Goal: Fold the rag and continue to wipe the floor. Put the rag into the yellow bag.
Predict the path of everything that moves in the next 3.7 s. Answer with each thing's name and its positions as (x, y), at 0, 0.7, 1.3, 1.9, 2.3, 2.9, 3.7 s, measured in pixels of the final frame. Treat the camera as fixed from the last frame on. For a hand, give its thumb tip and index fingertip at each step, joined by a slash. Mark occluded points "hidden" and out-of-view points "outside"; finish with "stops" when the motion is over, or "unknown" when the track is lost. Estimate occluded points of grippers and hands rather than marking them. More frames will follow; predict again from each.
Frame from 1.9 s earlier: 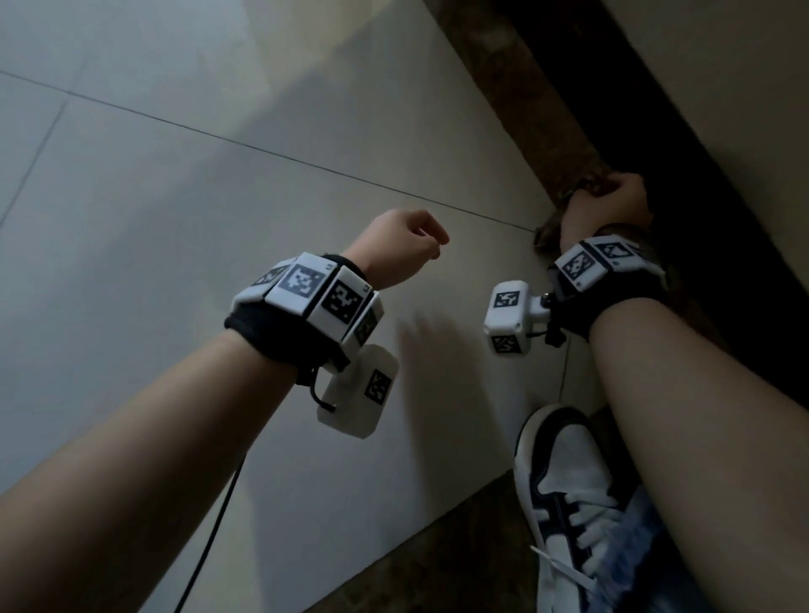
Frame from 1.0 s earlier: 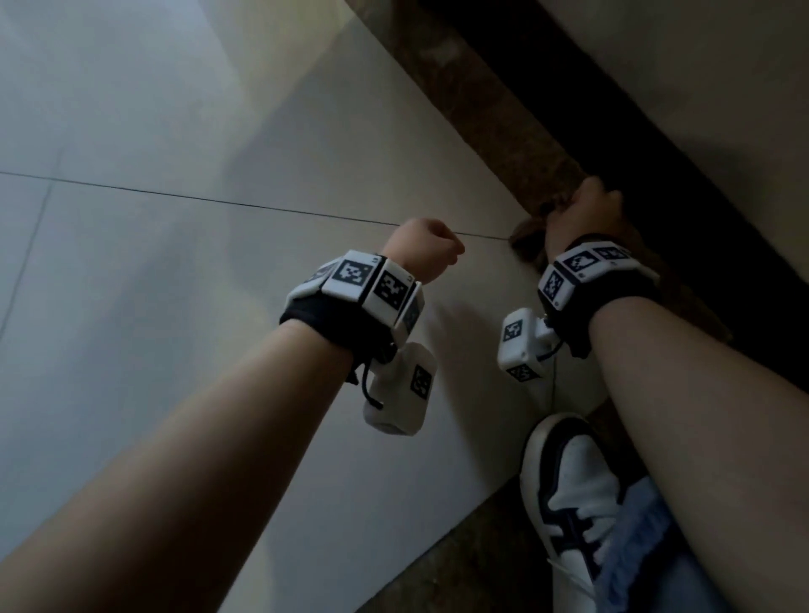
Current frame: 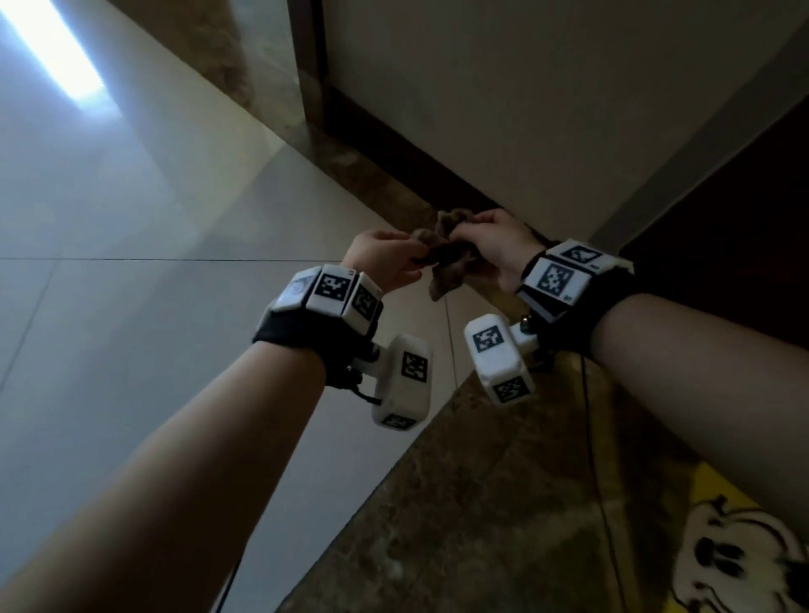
brown patterned rag: (447, 248) (556, 300) (725, 422) outside outside outside (647, 394)
yellow tote bag: (746, 550) (746, 550) (746, 550) (746, 550) (746, 550) outside outside
left hand: (424, 248)/(422, 243) (559, 281)/(561, 276) (734, 403)/(716, 402) outside outside outside (652, 368)/(661, 378)
right hand: (445, 238)/(459, 228) (571, 281)/(570, 286) (735, 394)/(728, 409) outside outside outside outside/(787, 478)

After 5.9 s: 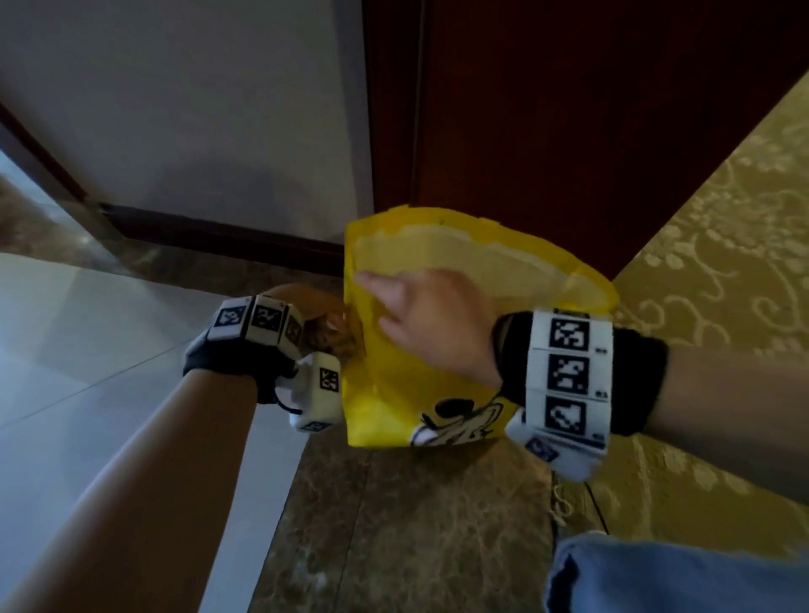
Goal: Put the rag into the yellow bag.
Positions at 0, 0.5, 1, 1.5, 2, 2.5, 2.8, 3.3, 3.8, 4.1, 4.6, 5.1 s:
brown patterned rag: hidden (355, 336) (335, 214) (521, 125) (488, 193) (370, 167) (215, 269) (211, 434) (250, 429) (280, 390) (327, 380) (337, 396)
yellow tote bag: (455, 335) (476, 330) (462, 352) stops
right hand: (383, 306)/(344, 256) (430, 371)/(377, 288) (463, 245)/(443, 247) (480, 212)/(460, 195) (527, 167)/(494, 171) (402, 125)/(380, 105) (290, 185)/(282, 177) (262, 294)/(256, 299) (266, 307)/(262, 316) (278, 299)/(273, 307) (302, 290)/(297, 296) (299, 265)/(291, 272)

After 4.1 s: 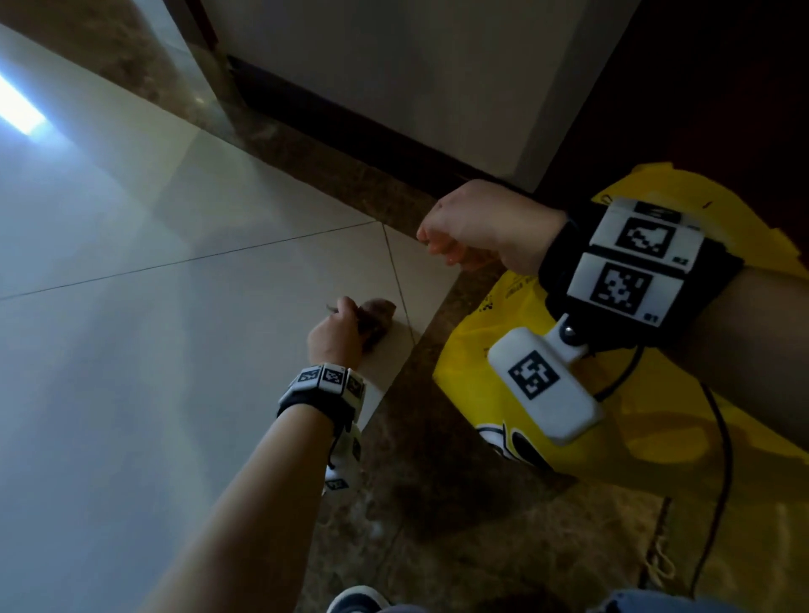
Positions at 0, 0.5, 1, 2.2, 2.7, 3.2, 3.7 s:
brown patterned rag: (373, 322) (425, 328) (433, 350) (716, 246) (637, 335) hidden hidden
left hand: (358, 321)/(346, 310) (407, 316)/(419, 297) (431, 356)/(423, 333) (709, 260)/(676, 205) (607, 352)/(613, 328) (578, 320)/(602, 310) (609, 264)/(612, 277)
right hand: (422, 229)/(414, 238) (450, 226)/(441, 231) (472, 194)/(467, 202) (751, 216)/(720, 234) (643, 334)/(632, 330) (632, 332)/(617, 315) (641, 272)/(630, 290)

